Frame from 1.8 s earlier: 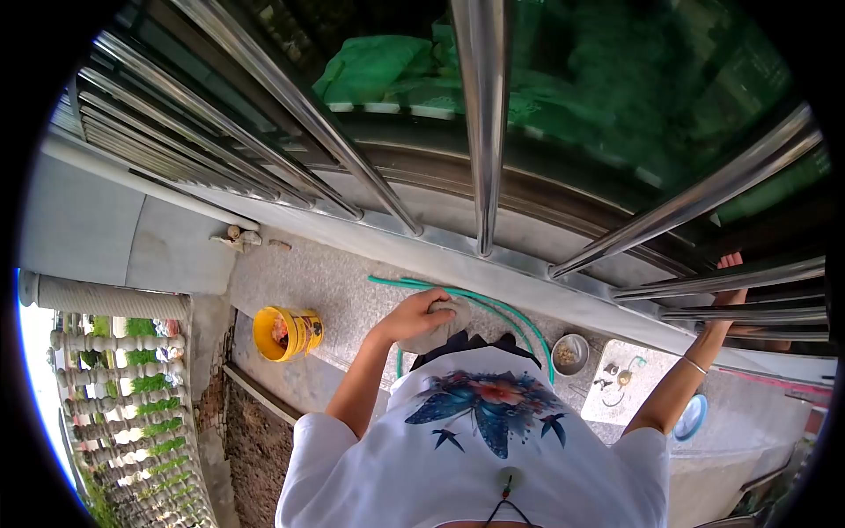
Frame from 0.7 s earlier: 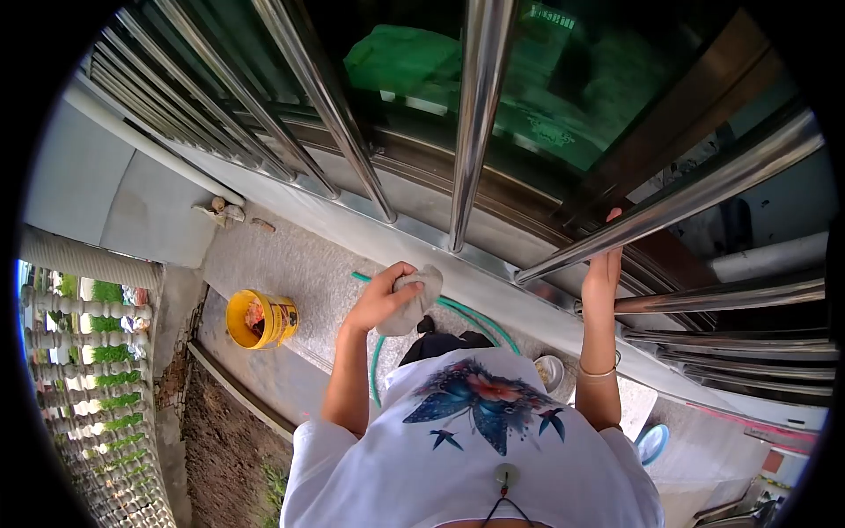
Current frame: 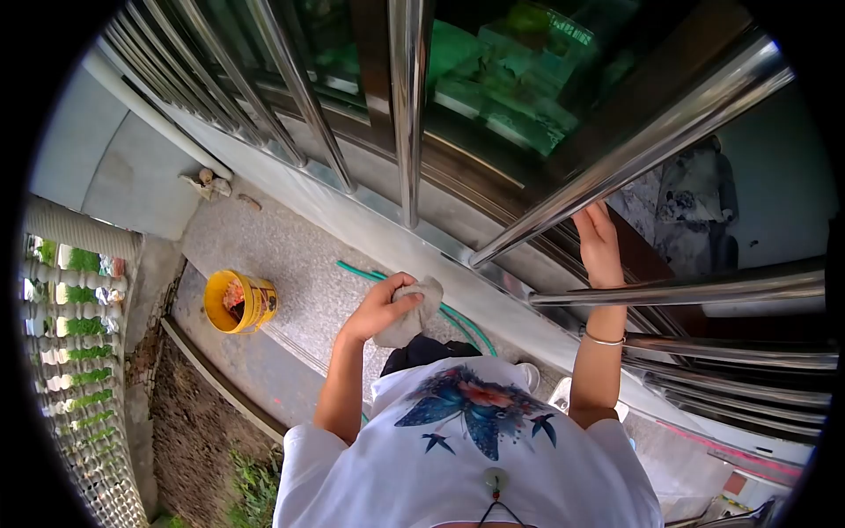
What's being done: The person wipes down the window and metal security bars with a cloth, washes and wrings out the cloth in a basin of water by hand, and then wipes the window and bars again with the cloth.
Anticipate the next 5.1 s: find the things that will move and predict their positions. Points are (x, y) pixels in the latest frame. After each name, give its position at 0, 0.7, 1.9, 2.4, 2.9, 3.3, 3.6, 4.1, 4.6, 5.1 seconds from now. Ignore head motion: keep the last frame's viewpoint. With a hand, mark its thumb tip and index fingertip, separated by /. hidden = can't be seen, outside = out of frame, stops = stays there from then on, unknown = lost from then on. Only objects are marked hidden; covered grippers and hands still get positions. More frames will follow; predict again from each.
grey cleaning cloth: (411, 312) (450, 273) (452, 159) (460, 183) (421, 152) (493, 201) (405, 152) (431, 163) (414, 157) (523, 234)
green-tinted sliding window pane with brown frame: (462, 77) (316, 31) stops
left hand: (419, 298)/(418, 292) (448, 269)/(443, 252) (446, 164)/(448, 151) (462, 199)/(453, 186) (430, 160)/(408, 149) (473, 188)/(462, 179) (443, 163)/(427, 144) (458, 165)/(443, 164) (444, 176)/(428, 156) (530, 214)/(533, 215)
right hand: (577, 205)/(572, 191) (535, 159)/(511, 147) (548, 296)/(546, 290) (545, 292)/(545, 284) (546, 294)/(544, 286) (546, 295)/(549, 287) (546, 296)/(549, 289) (545, 294)/(549, 285) (545, 295)/(549, 285) (558, 295)/(555, 290)

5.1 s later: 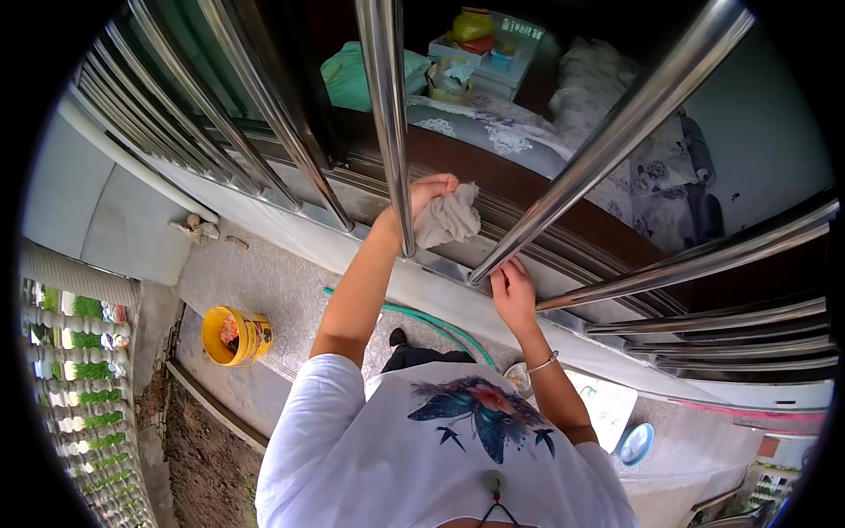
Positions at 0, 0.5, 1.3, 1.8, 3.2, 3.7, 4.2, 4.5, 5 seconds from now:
grey cleaning cloth: (448, 216) (433, 199) (399, 146) (506, 210) (386, 143) (364, 167) (358, 170) (349, 173) (352, 176)
left hand: (451, 197)/(452, 196) (384, 183)/(398, 169) (302, 188)/(268, 169) (338, 166)/(319, 155) (353, 212)/(345, 204) stops
right hand: (494, 269)/(492, 265) (488, 222)/(483, 204) (400, 155)/(401, 131) (517, 237)/(514, 221) (373, 135)/(382, 134) (354, 161)/(360, 151) (355, 168)/(366, 165) (348, 179)/(340, 165) (354, 178)/(340, 162)

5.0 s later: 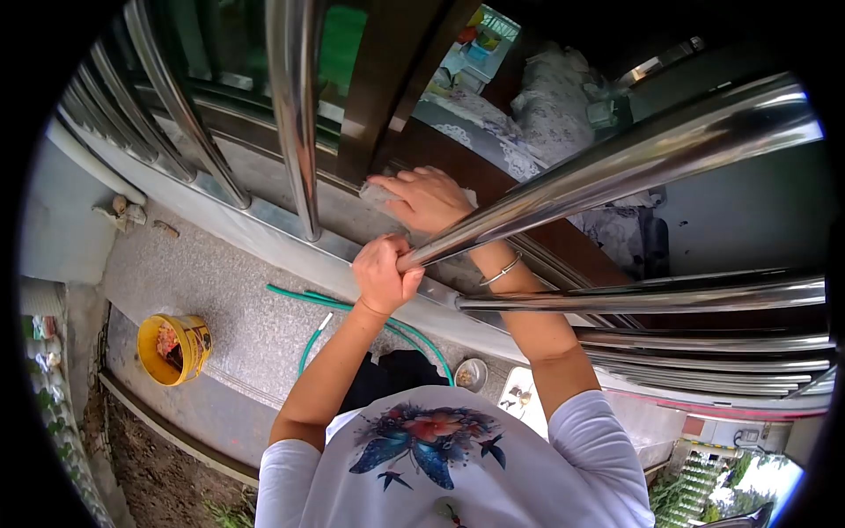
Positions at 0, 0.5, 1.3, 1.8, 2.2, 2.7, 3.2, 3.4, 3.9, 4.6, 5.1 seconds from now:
grey cleaning cloth: (393, 199) (408, 210) (418, 205) (430, 218) (404, 208) (452, 235) (423, 214) (406, 212) (417, 216) (407, 219) (402, 214)
left hand: (424, 269)/(403, 242) (430, 267)/(404, 247) (431, 269)/(402, 249) (431, 269)/(402, 249) (424, 261)/(404, 244) (426, 265)/(404, 244) (422, 269)/(409, 245) (398, 255)/(412, 222) (377, 212)/(371, 188) (379, 212)/(380, 201) (386, 204)/(375, 178)
right hand: (395, 203)/(377, 177) (409, 206)/(399, 185) (410, 185)/(409, 170) (421, 192)/(418, 191) (397, 189)/(379, 177) (427, 197)/(416, 188) (419, 184)/(413, 176) (406, 196)/(389, 182) (465, 228)/(459, 219) (472, 300)/(471, 292) (472, 300)/(472, 291)

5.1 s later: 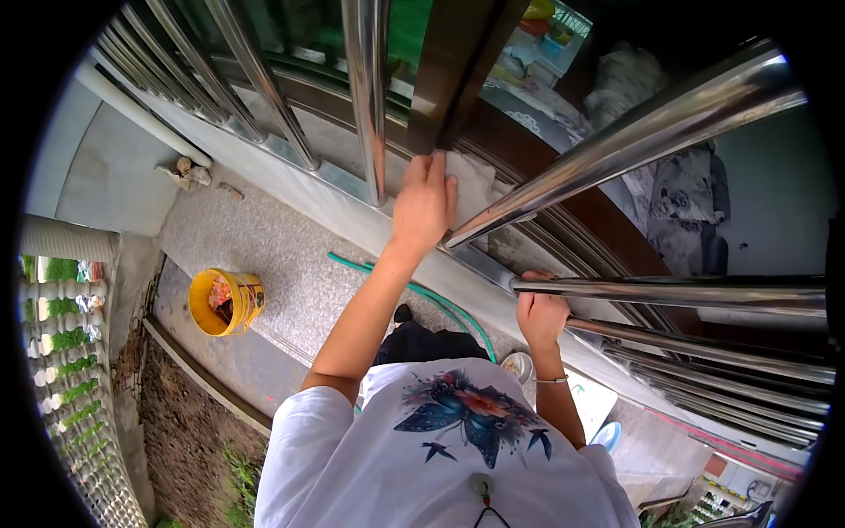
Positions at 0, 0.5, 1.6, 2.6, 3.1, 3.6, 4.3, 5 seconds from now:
grey cleaning cloth: (466, 190) (465, 190) (520, 239) (472, 207) (448, 170) (488, 202) (531, 245) (508, 310)
green-tinted sliding window pane with brown frame: (306, 37) (306, 37) (306, 37) (306, 37) outside hidden hidden hidden
left hand: (451, 179)/(443, 153) (450, 175)/(439, 152) (497, 203)/(504, 191) (490, 266)/(494, 237) (462, 176)/(451, 165) (490, 189)/(471, 166) (516, 235)/(523, 237) (488, 271)/(489, 256)
right hand: (526, 285)/(527, 277) (526, 286)/(527, 279) (524, 289)/(524, 280) (531, 320)/(538, 301) (618, 382)/(617, 378) (626, 383)/(624, 379) (611, 394)/(610, 389) (615, 396)/(614, 391)

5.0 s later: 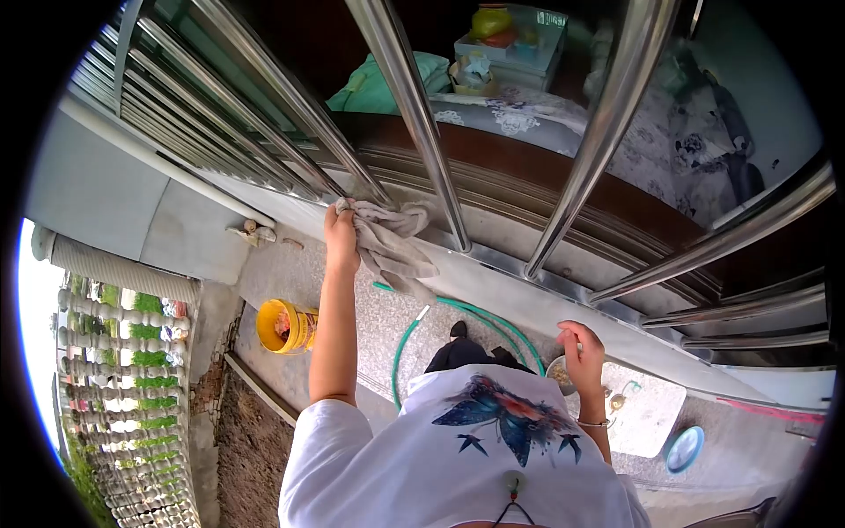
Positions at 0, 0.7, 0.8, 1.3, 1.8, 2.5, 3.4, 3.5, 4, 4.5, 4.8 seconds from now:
grey cleaning cloth: (389, 240) (386, 168) (391, 179) (381, 156) (428, 191) (398, 190) (469, 180) (499, 196) (431, 234) (557, 302) (524, 197)
left hand: (348, 207)/(352, 199) (387, 163)/(380, 158) (407, 169)/(406, 166) (374, 152)/(371, 147) (432, 162)/(440, 168) (428, 170)/(430, 168) (473, 191)/(471, 180) (509, 202)/(510, 193) (432, 212)/(443, 221) (500, 259)/(500, 251) (471, 234)/(453, 215)
right hand: (569, 334)/(563, 326) (550, 326)/(544, 319) (546, 326)/(541, 319) (588, 295)/(585, 285) (585, 285)/(581, 276) (587, 289)/(581, 278) (624, 310)/(617, 304) (623, 314)/(616, 308) (620, 333)/(612, 326) (579, 295)/(580, 273) (531, 197)/(536, 174)

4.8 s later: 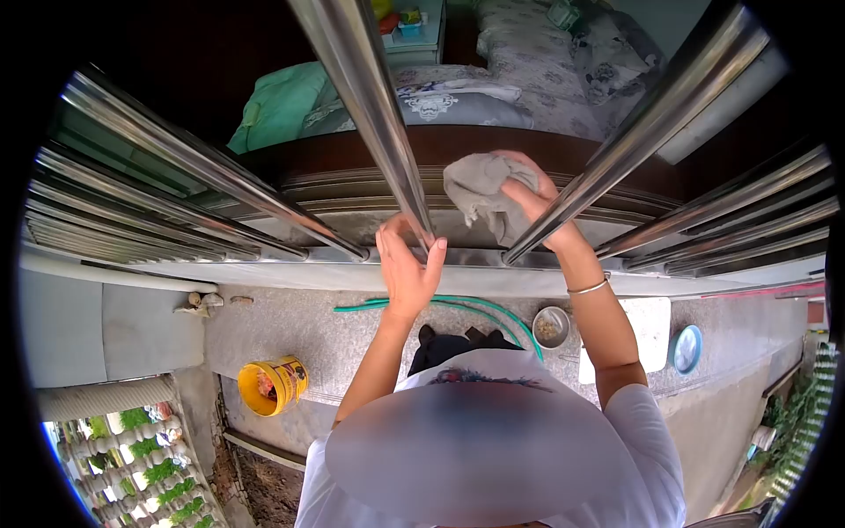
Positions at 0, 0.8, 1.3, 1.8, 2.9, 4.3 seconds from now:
grey cleaning cloth: (487, 190) (546, 265) (549, 238) (532, 163) (686, 297) (666, 181)
left hand: (443, 246)/(417, 233) (445, 255)/(438, 249) stops
right hand: (497, 189)/(492, 161) (550, 294)/(543, 277) (573, 239)/(577, 215) (495, 165)/(499, 149) (708, 289)/(701, 276) (661, 193)/(669, 185)

